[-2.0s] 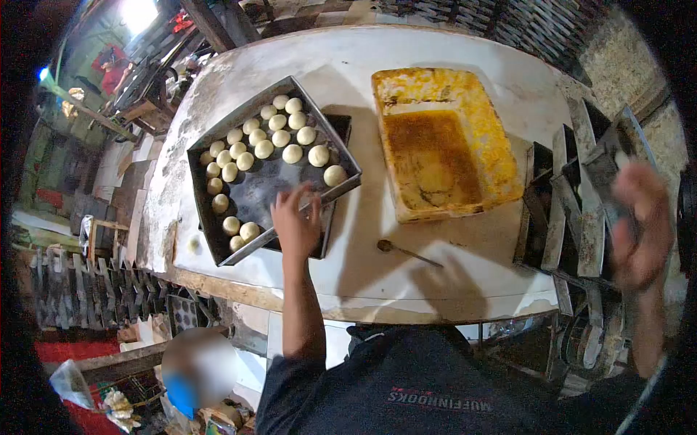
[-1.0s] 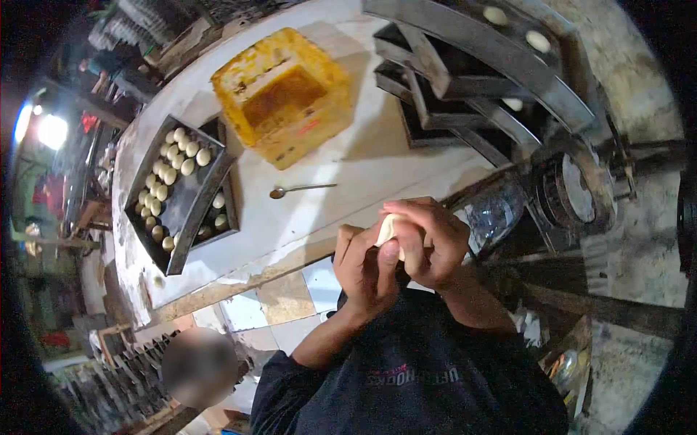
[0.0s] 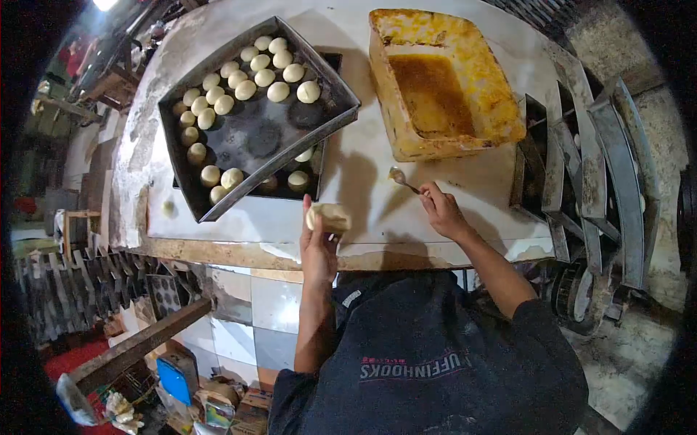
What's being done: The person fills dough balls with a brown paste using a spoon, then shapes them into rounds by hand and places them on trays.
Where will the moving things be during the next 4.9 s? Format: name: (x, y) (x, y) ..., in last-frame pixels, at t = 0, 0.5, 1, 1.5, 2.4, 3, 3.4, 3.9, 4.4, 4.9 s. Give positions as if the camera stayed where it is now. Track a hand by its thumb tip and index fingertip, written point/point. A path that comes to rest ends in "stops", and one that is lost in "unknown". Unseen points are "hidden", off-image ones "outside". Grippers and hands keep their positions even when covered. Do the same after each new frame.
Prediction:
metal spoon: (412, 186) (414, 192) (414, 196) (476, 87) (451, 99) (435, 107) (406, 172) (401, 185) (409, 192) (409, 192)
pale dough ball: (328, 219) (339, 185) (324, 185) (346, 150) (348, 144) (362, 122) (385, 145) (359, 179) (475, 259) (474, 370)
left hand: (319, 216)/(322, 201) (321, 178)/(338, 178) (309, 183)/(321, 177) (325, 145)/(342, 141) (329, 136)/(338, 141) (345, 117)/(352, 113) (366, 135)/(383, 131) (339, 180)/(346, 163) (477, 279)/(460, 240) (474, 376)/(472, 363)
right hand: (423, 201)/(421, 194) (434, 202)/(424, 181) (425, 207)/(418, 196) (491, 103)/(486, 97) (431, 114)/(440, 112) (456, 101)/(451, 111) (433, 180)/(423, 160) (417, 195)/(410, 179) (480, 285)/(492, 263) (487, 383)/(492, 361)

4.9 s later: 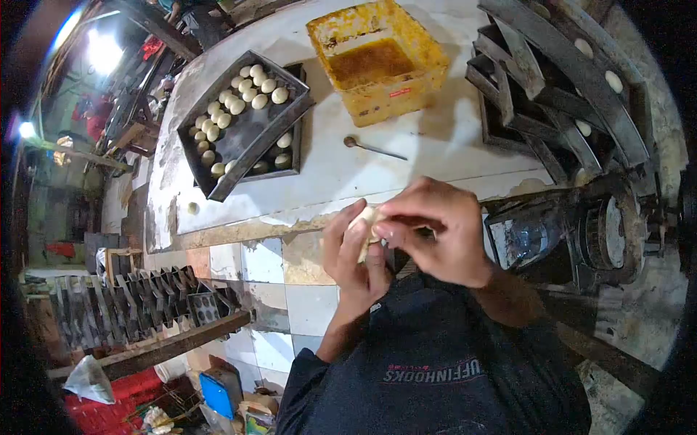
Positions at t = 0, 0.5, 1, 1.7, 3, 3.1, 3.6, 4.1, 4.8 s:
metal spoon: (375, 149) (375, 149) (375, 149) (375, 149) (375, 149) (375, 149) (375, 149) (359, 145) (349, 115)
pale dough ball: (367, 226) (237, 234) (319, 169) (529, 7) hidden hidden hidden hidden hidden
pale dough ball: (280, 96) (280, 96) (280, 96) (280, 96) (400, 150) (441, 175) (398, 185) (298, 150) (295, 127)
left hand: (382, 246)/(366, 221) (216, 259)/(238, 243) (374, 131)/(350, 141) (563, 110)/(559, 72) (401, 148)/(393, 115) (440, 160)/(434, 134) (407, 174)/(412, 171) (277, 124)/(291, 120) (276, 103)/(287, 101)
right hand: (379, 236)/(382, 211) (245, 242)/(238, 224) (363, 153)/(361, 141) (536, 12)/(527, 4) (397, 155)/(403, 121) (446, 168)/(451, 140) (434, 146)/(423, 143) (368, 145)/(368, 139) (362, 77)/(368, 82)

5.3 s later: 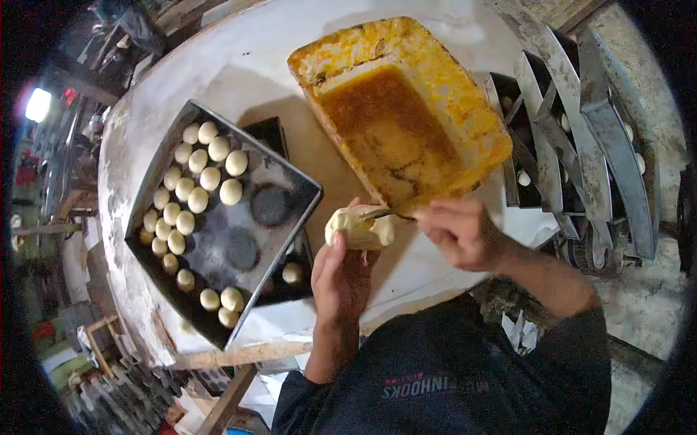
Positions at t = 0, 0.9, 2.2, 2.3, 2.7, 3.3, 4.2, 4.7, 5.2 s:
metal spoon: (392, 213) (392, 235) stops
pale dough ball: (359, 226) (516, 395) (526, 396) (549, 343) (673, 202) (623, 104) stops
pale dough ball: (231, 191) (231, 191) (231, 191) (231, 191) (231, 191) (318, 215) (441, 247) (468, 272) (365, 283)
left hand: (334, 234)/(351, 206) (502, 397)/(475, 364) (560, 368)/(545, 350) (574, 303)/(554, 307) (635, 285)/(646, 244) (504, 268)/(498, 256) (487, 336)/(444, 298) (562, 347)/(555, 320) (419, 341)/(420, 314)
right hand: (425, 229)/(413, 218) (509, 385)/(518, 372) (524, 372)/(528, 366) (573, 336)/(583, 317) (679, 200)/(671, 190) (644, 125)/(643, 102) (487, 328)/(472, 299) (558, 331)/(553, 323) (425, 263)/(422, 258)

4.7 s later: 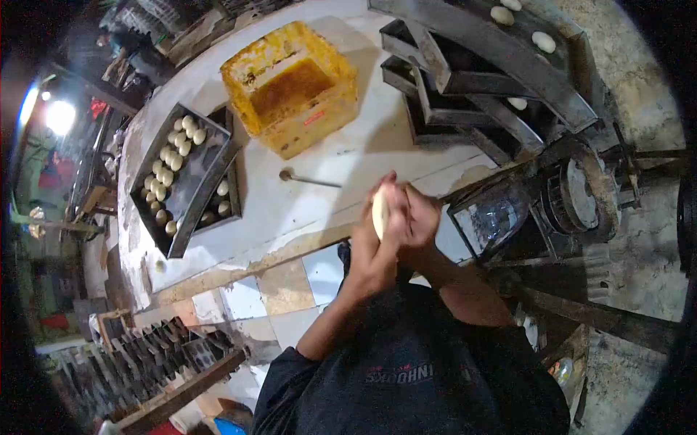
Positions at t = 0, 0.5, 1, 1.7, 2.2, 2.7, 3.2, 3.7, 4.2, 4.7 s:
metal spoon: (309, 181) (300, 180) (284, 88) (278, 99) (286, 168) (309, 177) stops
pale dough ball: (381, 213) (288, 227) (242, 192) (229, 181) (260, 177) (271, 187) (345, 260) (256, 248) (231, 199) (534, 62)
left hand: (394, 219)/(386, 189) (246, 210)/(265, 202) (200, 159)/(217, 154) (196, 154)/(206, 150) (220, 162)/(236, 155) (266, 184)/(250, 170) (354, 280)/(333, 251) (209, 265)/(238, 243) (251, 162)/(250, 161) (511, 141)/(511, 76)
right hand: (386, 198)/(380, 191) (295, 179)/(296, 177) (266, 91)/(261, 87) (268, 90)/(272, 98) (293, 169)/(276, 155) (246, 195)/(260, 173) (358, 278)/(356, 243) (247, 247)/(240, 224) (258, 188)/(248, 169) (543, 40)/(526, 37)

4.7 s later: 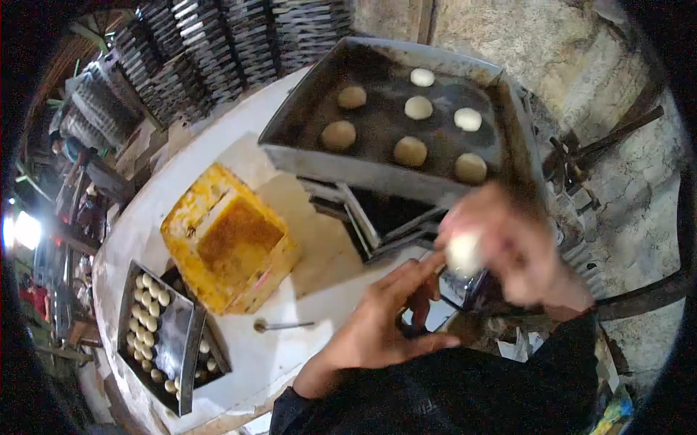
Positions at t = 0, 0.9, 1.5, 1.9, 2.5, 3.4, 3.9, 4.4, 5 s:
metal spoon: (283, 325) (283, 325) (283, 325) (283, 325) (283, 325) (233, 243) (217, 259) (228, 321) (210, 277)
pale dough ball: (465, 252) (466, 87) stops
pale dough ball: (163, 297) (163, 297) (183, 347) (352, 404) (297, 383) (186, 322) (176, 324) (191, 326) (175, 311)
left hand: (447, 330)/(440, 261) (168, 324)/(165, 323) (194, 346)/(168, 329) (353, 400)/(337, 380) (295, 386)/(305, 377) (177, 328)/(190, 315) (172, 329)/(178, 316) (181, 330)/(193, 315) (167, 318)/(176, 301)
right hand: (475, 243)/(453, 229) (487, 140)/(478, 65) (264, 375)/(262, 351) (365, 417)/(353, 393) (286, 363)/(282, 361) (231, 248)/(234, 247) (218, 258)/(224, 262) (242, 330)/(221, 318) (225, 293)/(206, 277)

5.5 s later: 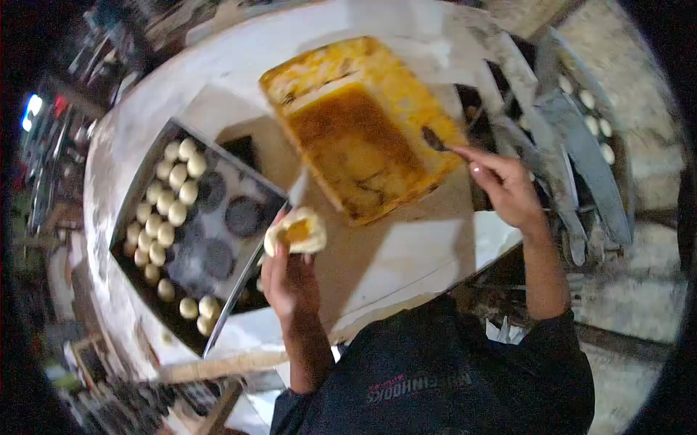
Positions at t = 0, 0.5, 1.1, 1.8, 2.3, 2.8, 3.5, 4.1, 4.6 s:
metal spoon: (449, 148) (611, 130) (451, 188) (405, 224) (381, 242) stops
pale dough ball: (295, 233) (315, 256) (303, 312) (379, 309) (483, 310) (484, 405) outside outside (581, 358)
left hand: (274, 245)/(280, 216) (296, 269)/(294, 231) (288, 333)/(283, 289) (365, 327)/(354, 293) (475, 328)/(466, 300) (486, 414)/(450, 395) outside outside (578, 376)/(579, 356)
right hand: (476, 165)/(462, 149) (625, 148)/(619, 135) (481, 209)/(463, 192) (414, 278)/(402, 269) (504, 294)/(493, 290) (499, 406)/(502, 406) outside outside (578, 359)/(588, 355)

